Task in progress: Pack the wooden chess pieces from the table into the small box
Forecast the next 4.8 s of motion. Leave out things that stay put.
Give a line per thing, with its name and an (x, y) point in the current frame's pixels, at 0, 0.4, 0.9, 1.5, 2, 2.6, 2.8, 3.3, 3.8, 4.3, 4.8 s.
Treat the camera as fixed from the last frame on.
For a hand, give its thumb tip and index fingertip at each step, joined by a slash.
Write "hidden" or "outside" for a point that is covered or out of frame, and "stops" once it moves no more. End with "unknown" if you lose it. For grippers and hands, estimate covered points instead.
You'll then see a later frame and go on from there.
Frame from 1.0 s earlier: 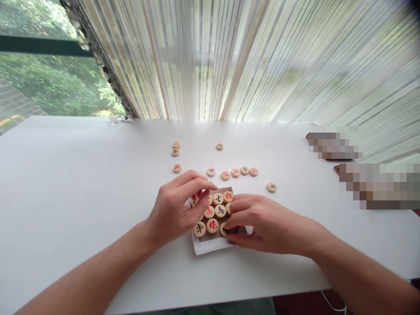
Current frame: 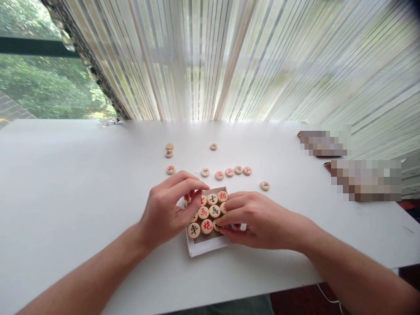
wooden chess piece with black cannon character: (169, 154) (169, 154) (169, 154) (169, 154) (164, 158) (180, 158) (208, 184) (220, 196) (221, 195) (221, 197) (220, 192)
left hand: (197, 191)/(207, 193) (177, 165)/(180, 163) (152, 149)/(155, 148) (165, 158)/(173, 151) (169, 161)/(170, 158) (181, 164)/(181, 152) (208, 192)/(213, 176) (217, 204)/(221, 184) (218, 200)/(220, 196) (221, 201)/(220, 198) (218, 197)/(223, 184)
right hand: (224, 226)/(231, 239) (234, 187)/(240, 201) (236, 168)/(243, 183) (233, 169)/(242, 184) (234, 170)/(241, 184) (229, 171)/(237, 186) (225, 181)/(230, 200) (219, 195)/(227, 210) (220, 200)/(218, 203) (218, 203)/(215, 201) (219, 197)/(214, 191)

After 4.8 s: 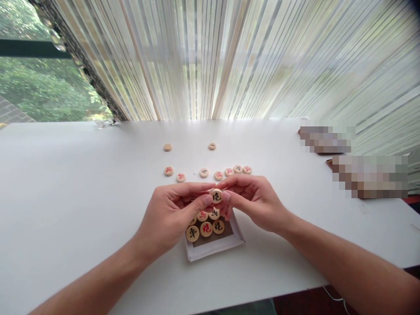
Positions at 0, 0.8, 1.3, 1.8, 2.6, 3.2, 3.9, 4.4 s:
wooden chess piece with black cannon character: (216, 196) (221, 206) (220, 205) (220, 210) (216, 197) (218, 198) (222, 207) (219, 204)
left hand: (217, 199)/(221, 185) (220, 214)/(232, 197) (219, 215)/(233, 195) (221, 221)/(235, 202) (215, 204)/(216, 191) (216, 202)/(219, 195) (220, 211)/(227, 201) (220, 213)/(221, 196)
right hand: (217, 199)/(213, 193) (217, 224)/(221, 206) (219, 221)/(222, 208) (217, 226)/(227, 215) (218, 207)/(211, 190) (216, 207)/(212, 199) (213, 224)/(224, 216) (219, 208)/(222, 213)

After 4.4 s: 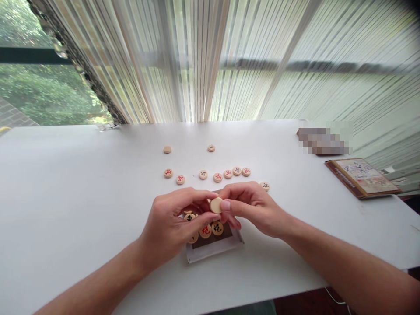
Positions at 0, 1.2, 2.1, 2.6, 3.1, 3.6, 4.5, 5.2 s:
wooden chess piece with black cannon character: (217, 206) (219, 208) (215, 207) (223, 201) (221, 226) (219, 230) stops
left hand: (218, 214)/(220, 198) (218, 215)/(223, 202) (206, 209)/(214, 213) (204, 203)/(214, 203) (191, 192)/(203, 192) (192, 193)/(203, 195) (178, 177)/(187, 177) (149, 154)/(151, 150)
right hand: (216, 210)/(220, 215) (215, 215)/(222, 219) (214, 218)/(213, 207) (224, 209)/(222, 205) (224, 232)/(221, 230) (221, 234)/(219, 232) (228, 206)/(233, 212) (234, 180)/(238, 190)

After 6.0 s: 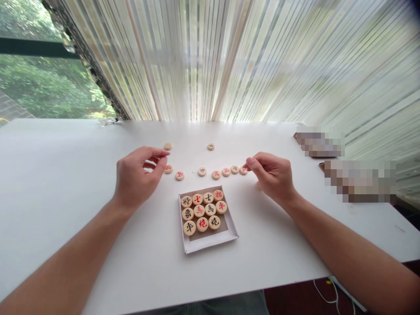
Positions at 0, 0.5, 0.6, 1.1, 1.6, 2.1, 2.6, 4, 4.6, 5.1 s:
wooden chess piece with red soldier character: (226, 172) (226, 172) (226, 172) (226, 172) (226, 172) (226, 172) (226, 172) (224, 201) stops
left hand: (166, 158)/(169, 155) (169, 162)/(172, 159) (170, 162)/(173, 159) (170, 162)/(173, 160) (172, 164)/(174, 162) (173, 164)/(175, 162) (178, 169)/(182, 168) (222, 201)/(228, 200) (222, 204)/(226, 196) (223, 203)/(231, 203)
right hand: (247, 159)/(247, 173) (250, 156)/(248, 171) (250, 156)/(248, 171) (253, 153)/(251, 168) (252, 154)/(250, 167) (244, 160)/(244, 169) (231, 175)/(224, 166) (218, 203)/(226, 199) (217, 204)/(220, 200) (216, 209)/(225, 206)

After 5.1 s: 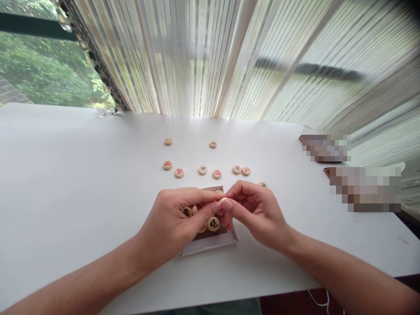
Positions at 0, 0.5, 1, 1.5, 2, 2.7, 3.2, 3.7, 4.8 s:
left hand: (224, 205)/(234, 206) (226, 207)/(237, 188) (221, 208)/(241, 201) (222, 208)/(230, 202) (225, 202)/(228, 197) (225, 210)/(235, 193) (226, 216)/(235, 207) (227, 211)/(231, 195) (226, 217)/(234, 206)
right hand: (217, 212)/(227, 209) (226, 198)/(221, 198) (215, 217)/(219, 207) (221, 203)/(214, 207) (221, 202)/(210, 197) (215, 217)/(207, 199) (219, 210)/(220, 216) (221, 211)/(208, 202) (223, 216)/(213, 218)

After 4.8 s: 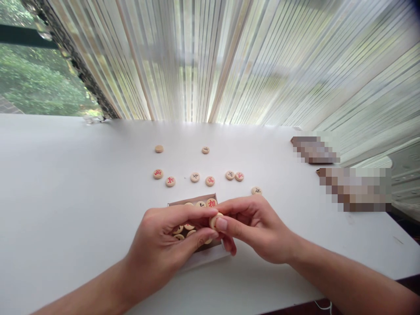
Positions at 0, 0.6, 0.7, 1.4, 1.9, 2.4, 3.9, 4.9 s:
wooden chess piece with red soldier character: (217, 221) (215, 220) (215, 220) (216, 217) (214, 215) (212, 212) (218, 230) (219, 230)
left hand: (217, 231)/(225, 218) (216, 230)/(219, 223) (216, 230)/(219, 223) (216, 227)/(221, 216) (213, 224)/(217, 211) (211, 220)/(210, 208) (219, 234)/(229, 227) (218, 234)/(225, 222)
right hand: (212, 233)/(203, 233) (212, 224)/(200, 227) (213, 222)/(201, 229) (210, 230)/(205, 222) (214, 221)/(205, 215) (214, 223)/(211, 207) (208, 233)/(223, 246) (210, 235)/(227, 245)

